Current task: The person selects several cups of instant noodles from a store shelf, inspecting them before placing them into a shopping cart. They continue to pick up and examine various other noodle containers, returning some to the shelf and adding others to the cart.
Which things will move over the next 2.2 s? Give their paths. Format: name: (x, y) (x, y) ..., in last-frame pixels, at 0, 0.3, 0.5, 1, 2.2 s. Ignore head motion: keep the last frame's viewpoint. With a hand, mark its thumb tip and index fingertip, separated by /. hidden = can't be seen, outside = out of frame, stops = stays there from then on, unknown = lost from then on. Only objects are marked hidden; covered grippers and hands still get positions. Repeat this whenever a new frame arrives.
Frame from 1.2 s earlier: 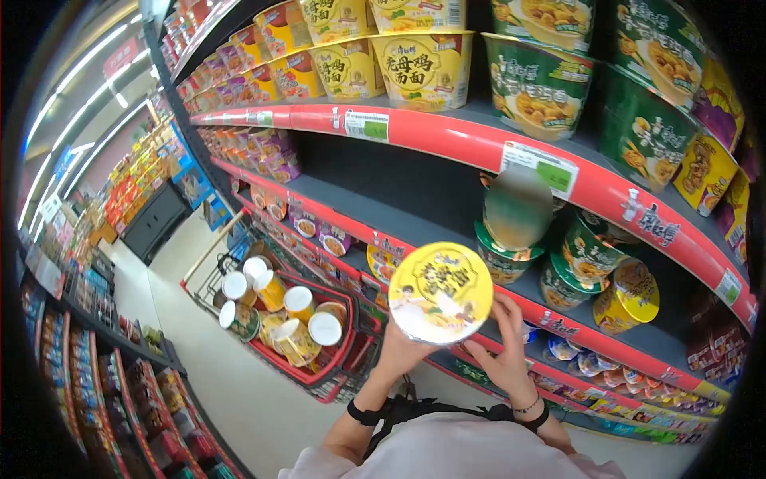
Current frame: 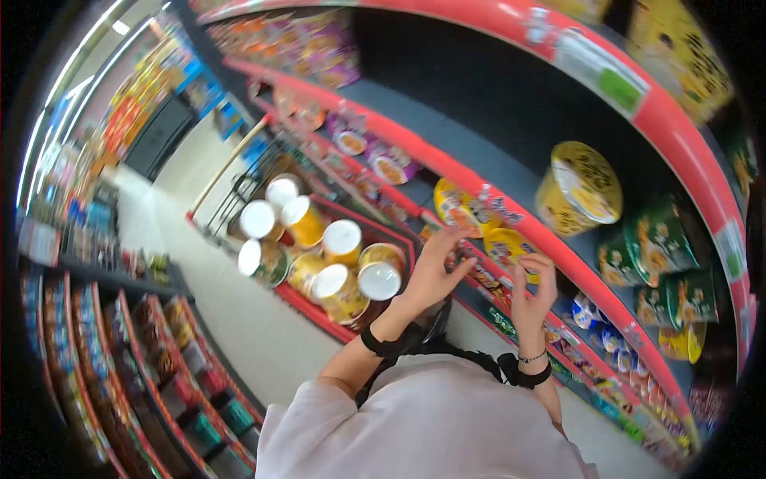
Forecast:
yellow instant noodle cup: (381, 272) (381, 272) (381, 272) (381, 269) (537, 197)
left hand: (472, 263)/(468, 231) (363, 264)/(340, 249) (358, 288)/(333, 264) (377, 261)/(375, 253) (501, 258)/(469, 163)
right hand: (515, 269)/(521, 263) (423, 316)/(419, 292) (413, 329)/(407, 305) (431, 320)/(431, 295) (531, 272)/(593, 224)

